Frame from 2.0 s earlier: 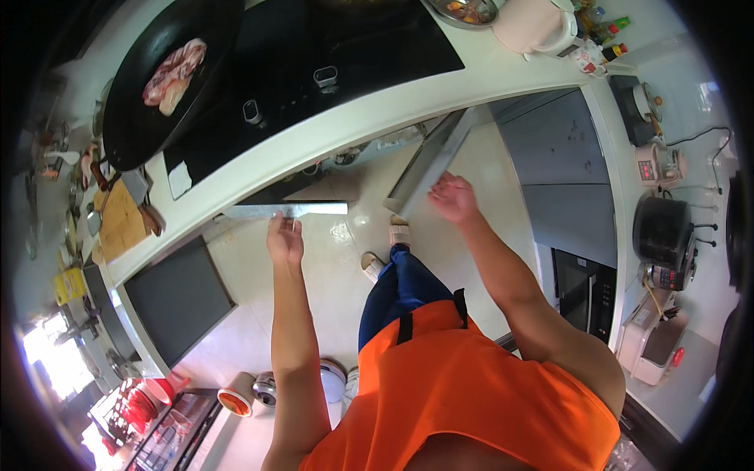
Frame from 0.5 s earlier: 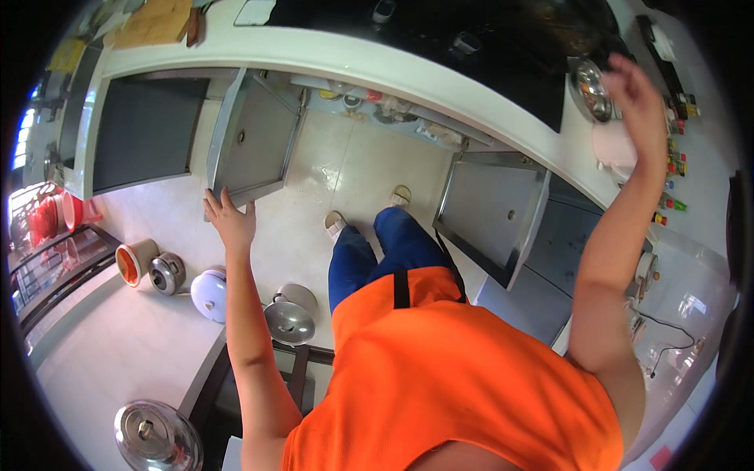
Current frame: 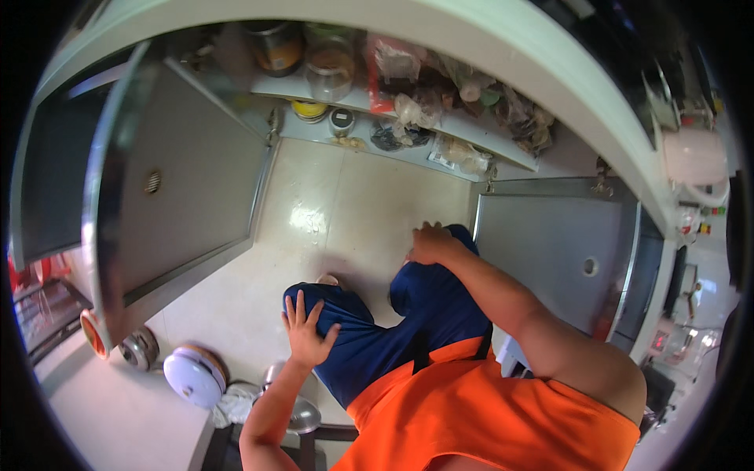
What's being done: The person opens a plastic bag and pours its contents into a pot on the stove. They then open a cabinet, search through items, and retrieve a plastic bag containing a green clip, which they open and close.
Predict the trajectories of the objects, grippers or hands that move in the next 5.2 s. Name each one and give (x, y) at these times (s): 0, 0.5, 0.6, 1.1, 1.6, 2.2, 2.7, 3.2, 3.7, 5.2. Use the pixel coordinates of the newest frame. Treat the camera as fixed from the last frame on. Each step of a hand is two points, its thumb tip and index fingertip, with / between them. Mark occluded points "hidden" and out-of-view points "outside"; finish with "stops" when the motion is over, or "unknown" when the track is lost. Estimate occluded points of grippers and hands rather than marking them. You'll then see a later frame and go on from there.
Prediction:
red-edged clear packet: (392, 71) (392, 71) (392, 71) (392, 71) (392, 71) (392, 71) (392, 71) (392, 72) (480, 15) hidden
large clear bag with white lump: (462, 77) (462, 77) (462, 77) (462, 77) (462, 77) (462, 77) (448, 50) (472, 61) (505, 45) (515, 66)
yellow pouch with window: hidden (471, 40) (471, 40) (471, 40) (471, 40) (471, 40) (471, 40) (471, 40) (471, 40) (446, 73)
left hand: (335, 326)/(317, 302) (329, 331)/(327, 309) (328, 338)/(325, 314) (324, 337)/(321, 313) (330, 334)/(323, 314) (338, 330)/(333, 312) (336, 332)/(330, 314) stops
right hand: (405, 259)/(412, 234) (360, 228)/(358, 212) (361, 223)/(360, 208) (364, 217)/(363, 199) (369, 214)/(367, 195) (455, 133)/(459, 121) (432, 65)/(457, 26) (413, 43)/(417, 29) (509, 15)/(527, 16) (429, 79)/(436, 65)

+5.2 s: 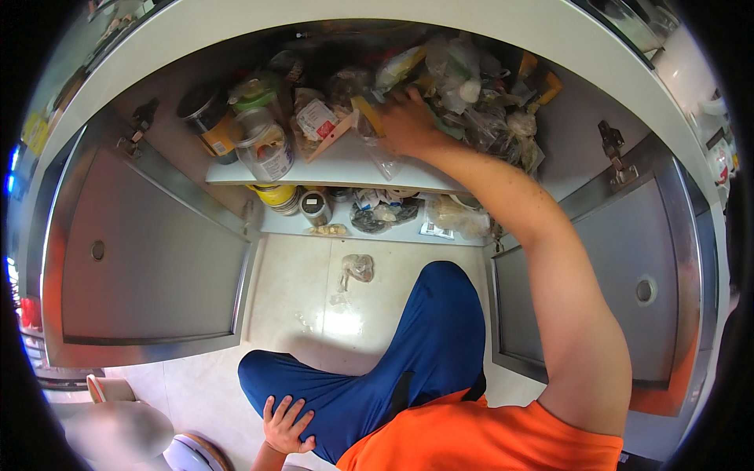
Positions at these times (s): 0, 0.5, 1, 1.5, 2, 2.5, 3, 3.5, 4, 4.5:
small knotted clear plastic bag: (358, 267) (358, 267) (358, 267) (358, 267) (365, 285) (351, 232) (346, 200) stops
yellow pouch with window: (386, 115) (398, 110) (399, 111) (387, 90) stops
right hand: (381, 134)/(386, 116) (386, 137)/(386, 129) (390, 140)/(385, 128) (353, 243)/(344, 234) (366, 291)/(371, 275) (358, 228)/(354, 226) (358, 199)/(358, 198) (436, 163)/(447, 148) (480, 142)/(509, 120) (516, 79)/(523, 86)

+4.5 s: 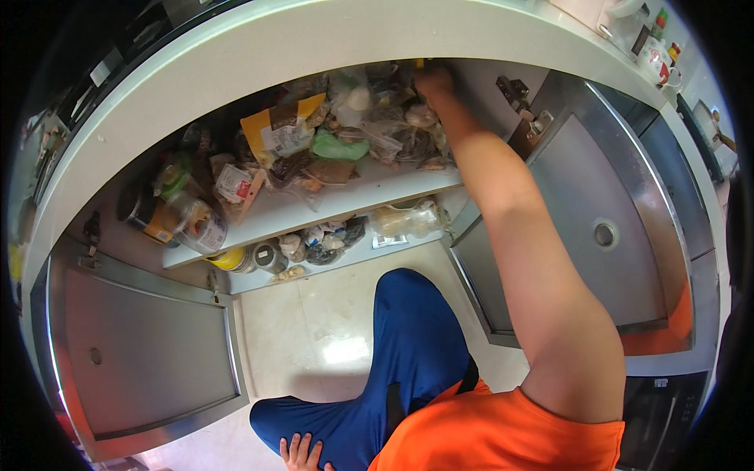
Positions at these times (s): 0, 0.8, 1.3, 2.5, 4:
large clear bag with white lump: (351, 97) (351, 97) (351, 97) (316, 116) (324, 126)
right hand: (414, 68)/(424, 71) (439, 49)/(444, 49) (281, 94)/(305, 71) (325, 79)/(340, 67) (358, 129)/(354, 125)

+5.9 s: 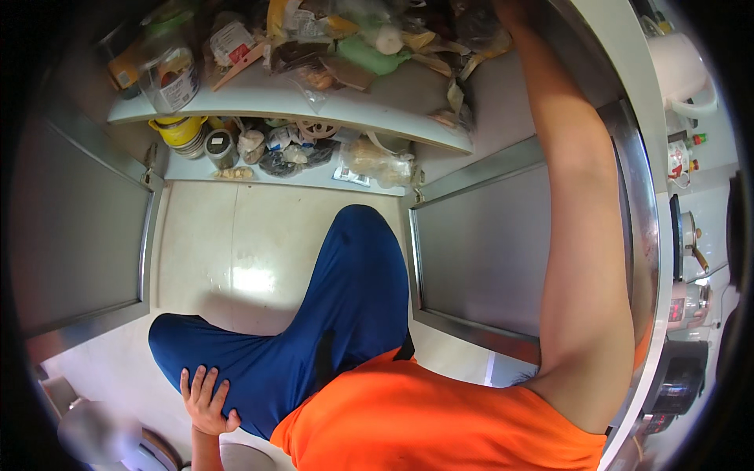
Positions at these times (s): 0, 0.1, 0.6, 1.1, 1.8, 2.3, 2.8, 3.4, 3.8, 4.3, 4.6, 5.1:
pale green plastic tray: (391, 142) (391, 142) (391, 142) (391, 142) (391, 142) (361, 100) hidden hidden hidden (352, 127) (379, 123) (385, 114)
plastic container with perforated lid: (316, 128) (316, 128) (316, 128) (316, 128) (328, 110) (319, 117) stops
clear bag of beige dried food: (378, 161) (378, 161) (378, 161) (351, 177) (303, 180) stops
blue-rimmed plastic bag: hidden hidden hidden (290, 83) (290, 83) (290, 83) (290, 79) (326, 51) (311, 62) hidden hidden hidden
clear bag of dark spices: (477, 24) (472, 31) (439, 61) stops
left hand: (234, 409)/(223, 386) (235, 407)/(224, 385) (277, 367)/(270, 344) (328, 371)/(325, 352) (319, 358)/(316, 336) (328, 352)/(324, 331) (331, 354)/(327, 330) (325, 351)/(323, 330) (323, 354)/(324, 332) (291, 371)/(279, 344) (267, 368)/(254, 341) (269, 359)/(259, 328)
right hand: (479, 7)/outside (473, 13)/(483, 1) (386, 110)/(385, 105) (332, 139)/(343, 158) (340, 121)/(341, 129) (348, 116)/(356, 117) (278, 83)/(297, 64) (327, 49)/(335, 49) (314, 72)/(322, 66) (297, 153)/(301, 129) (381, 147)/(402, 130) (384, 124)/(394, 115)

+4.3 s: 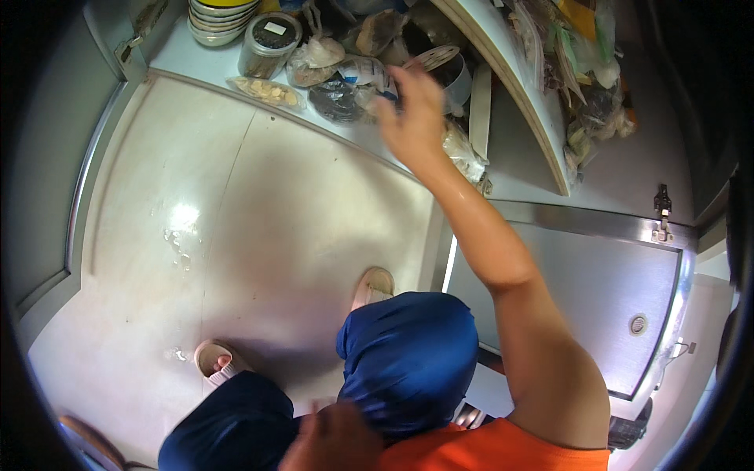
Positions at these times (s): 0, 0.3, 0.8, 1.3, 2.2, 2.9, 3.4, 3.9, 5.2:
pale green plastic tray: (479, 108) (480, 113) (503, 112) (500, 122) hidden (453, 35) (452, 32) (453, 44) (453, 44)
clear bag of beige dried food: (463, 153) (463, 153) (463, 153) (463, 153) (463, 153) (463, 153) (463, 153) (443, 146) (444, 149)
left hand: (329, 417)/(312, 381) (311, 428)/(284, 387) (313, 414)/(293, 368) (312, 404)/(291, 362) (310, 417)/(282, 379) (338, 406)/(298, 386) (341, 417)/(304, 391) (327, 415)/(300, 376) (322, 403)/(303, 364)
right hand: (381, 101)/(402, 72) (461, 137)/(488, 130) (486, 117)/(494, 112) (457, 79)/(469, 75) (447, 65)/(453, 58) (473, 61)/(479, 52) (492, 53)/(487, 49) (445, 141)/(483, 118) (457, 132)/(471, 110)

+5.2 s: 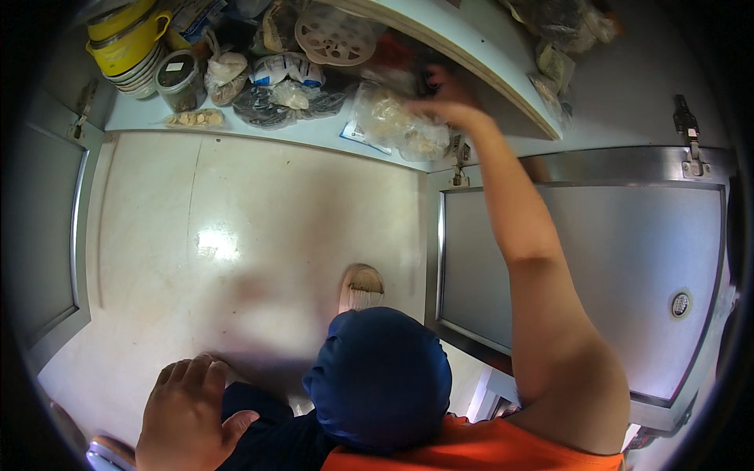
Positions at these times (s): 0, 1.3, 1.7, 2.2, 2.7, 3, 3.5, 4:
small clear packet of pale slices: (196, 118) (196, 118) (196, 118) (198, 120) (273, 140) (354, 107) stops
clear bag of beige dried food: (401, 121) (413, 102) stops
left hand: (244, 412)/(222, 373) (262, 421)/(233, 386) (280, 422)/(247, 392) (285, 424)/(254, 394) (279, 429)/(247, 404) (284, 427)/(251, 399) (285, 418)/(257, 386) (282, 411)/(252, 375)
right hand: (417, 99)/(430, 71) (359, 130)/(355, 122) (298, 196)/(282, 182) (218, 124)/(222, 104) (297, 138)/(294, 134) (377, 117)/(372, 117) (327, 142)/(330, 128) unknown

